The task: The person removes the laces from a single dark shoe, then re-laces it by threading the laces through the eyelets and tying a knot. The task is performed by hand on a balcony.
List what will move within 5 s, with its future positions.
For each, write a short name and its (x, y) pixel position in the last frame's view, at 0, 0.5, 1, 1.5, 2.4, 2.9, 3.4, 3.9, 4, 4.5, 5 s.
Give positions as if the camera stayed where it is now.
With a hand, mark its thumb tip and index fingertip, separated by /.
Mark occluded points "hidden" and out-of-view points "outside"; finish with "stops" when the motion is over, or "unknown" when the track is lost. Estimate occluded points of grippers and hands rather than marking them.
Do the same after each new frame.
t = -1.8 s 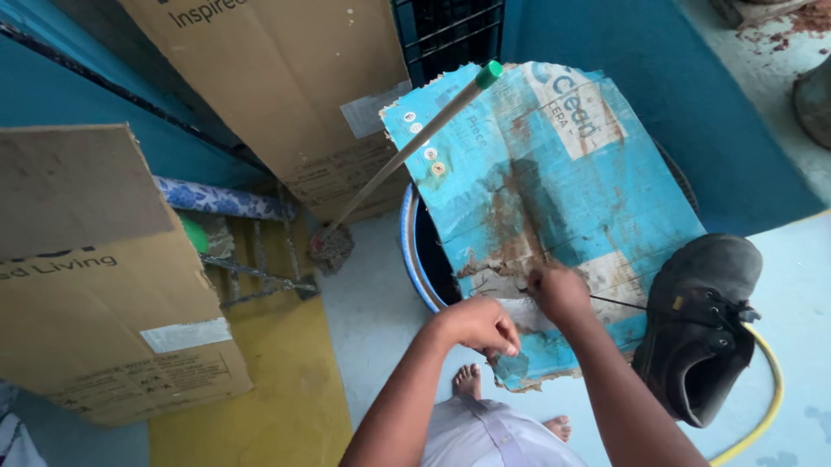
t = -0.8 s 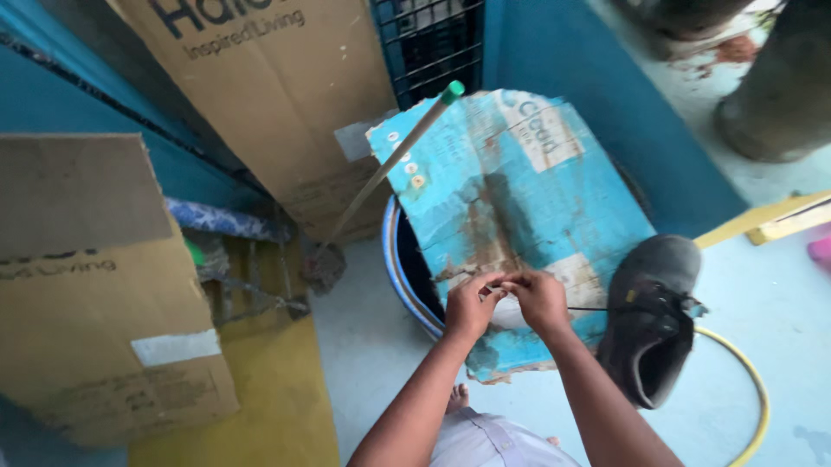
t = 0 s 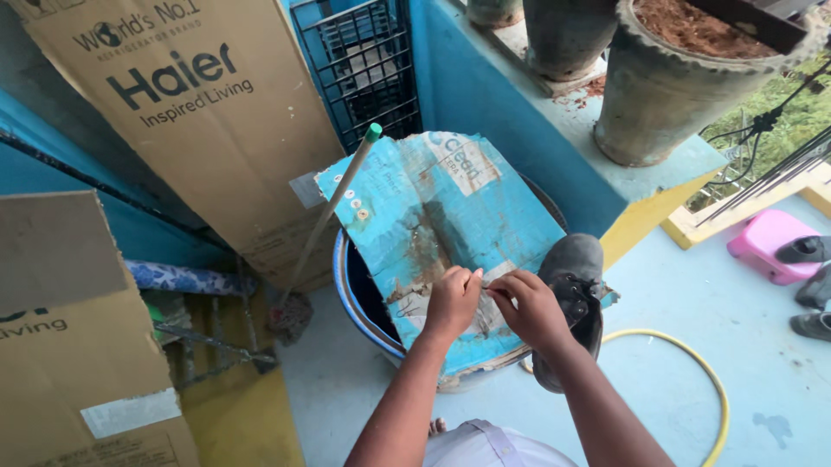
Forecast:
dark leather shoe: (573, 301) (573, 301) (573, 301) (573, 301) (576, 300) (585, 294) (589, 295) (588, 297) (590, 296) (586, 290) (588, 289)
black shoelace: (491, 289) (493, 288) (516, 280) (544, 283) (599, 295) (613, 303) (616, 305) (604, 302) (606, 301) (610, 302) (617, 306)
left hand: (481, 272)/(469, 287) (479, 266)/(471, 274) (508, 285)/(509, 261) (529, 280)/(538, 276) (591, 306)/(594, 300) (619, 314)/(615, 308) (625, 317)/(620, 318) (609, 307)/(604, 305) (607, 306)/(604, 297) (605, 306)/(607, 302) (614, 308)/(619, 305)
right hand: (491, 295)/(493, 289) (501, 299)/(503, 291) (522, 290)/(522, 289) (546, 295)/(541, 294) (601, 311)/(613, 306) (619, 316)/(616, 312) (624, 318)/(617, 313) (614, 327)/(608, 311) (612, 327)/(609, 307) (619, 317)/(616, 311) (624, 319)/(629, 315)

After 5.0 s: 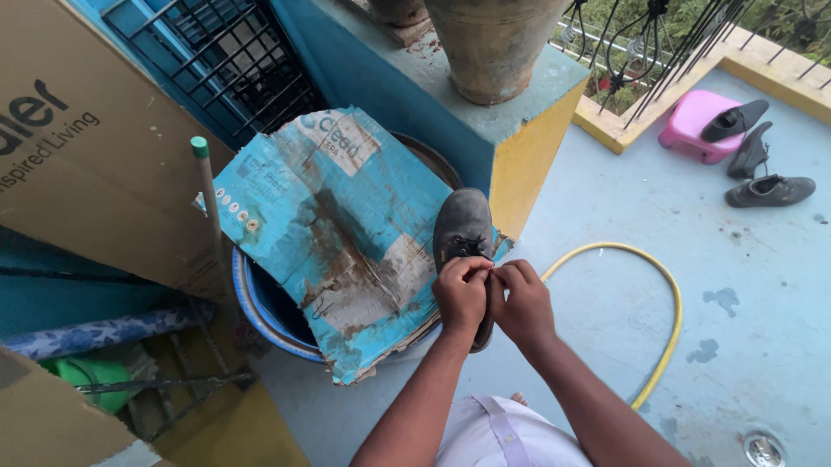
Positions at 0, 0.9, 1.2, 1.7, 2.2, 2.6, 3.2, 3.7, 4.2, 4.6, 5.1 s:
dark leather shoe: (464, 253) (462, 257) (463, 257) (462, 262) (461, 267) stops
black shoelace: (486, 266) (491, 275) (492, 273) (501, 275) (497, 276) (497, 274) (499, 276) (491, 270) stops
left hand: (484, 268)/(487, 264) (487, 275)/(489, 270) (487, 276)/(487, 269) (487, 281)/(488, 274) (468, 297)/(456, 282) (460, 294)/(444, 284) (460, 293)/(447, 272) (466, 289)/(442, 258) (463, 285)/(445, 255) stops
right hand: (493, 278)/(496, 273) (498, 278)/(502, 276) (496, 275)/(499, 271) (519, 270)/(516, 272) (534, 266)/(526, 268) (497, 283)/(503, 274) (505, 291)/(516, 279) (497, 276)/(501, 273) (513, 268)/(510, 269) (502, 273)/(503, 263) (511, 269)/(509, 269)

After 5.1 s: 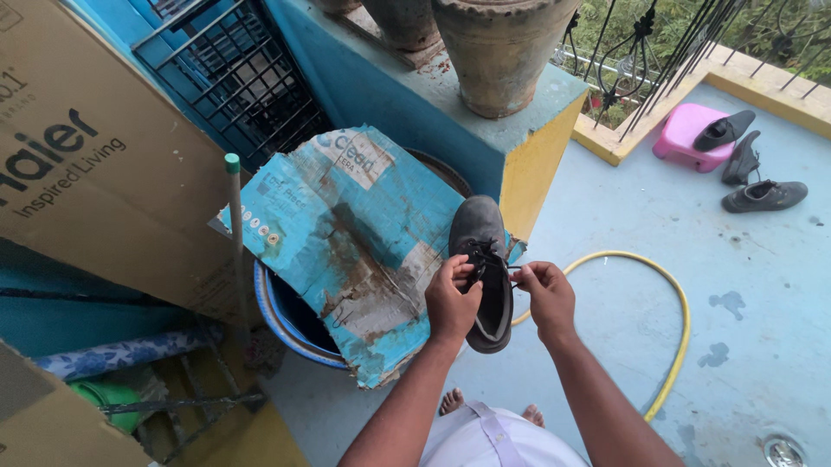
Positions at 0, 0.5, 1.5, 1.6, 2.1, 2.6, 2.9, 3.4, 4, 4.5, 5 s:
black shoelace: (512, 269) (505, 270) (510, 273) (509, 275) (500, 268) (503, 256) (498, 249) (410, 232) (432, 286) (421, 275) (424, 274)
left hand: (480, 283)/(466, 257) (475, 283)/(473, 261) (471, 283)/(468, 267) (466, 282)/(464, 265) (470, 277)/(464, 267) (462, 262)/(459, 253) (479, 233)/(488, 237) (391, 228)/(369, 203) (356, 294)/(347, 286) (325, 299)/(324, 300) (347, 298)/(340, 289)
right hand: (526, 268)/(524, 268) (514, 272)/(513, 271) (520, 275)/(518, 275) (519, 280)/(517, 280) (507, 272)/(508, 265) (526, 243)/(525, 242) (527, 213)/(514, 211) (429, 242)/(436, 236) (373, 308)/(379, 297) (379, 288)/(371, 280) (371, 285)/(369, 282)

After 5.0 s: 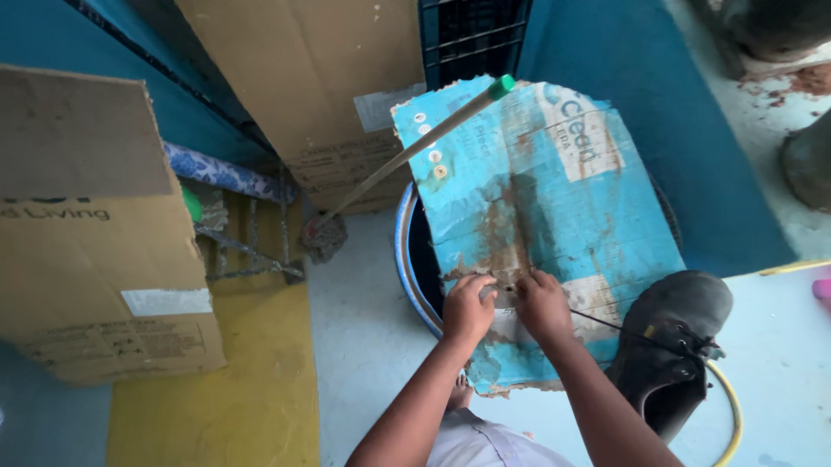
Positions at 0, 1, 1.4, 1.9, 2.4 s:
black shoelace: (602, 323) (632, 322) (649, 333) (693, 357) (793, 424)
left hand: (495, 293)/(492, 279) (624, 308)/(608, 313) (644, 314)/(614, 337) (689, 352)/(687, 344) (813, 395)/(821, 389)
right hand: (520, 289)/(519, 285) (647, 340)/(649, 332) (666, 355)/(673, 346) (695, 370)/(698, 352) (809, 402)/(797, 383)

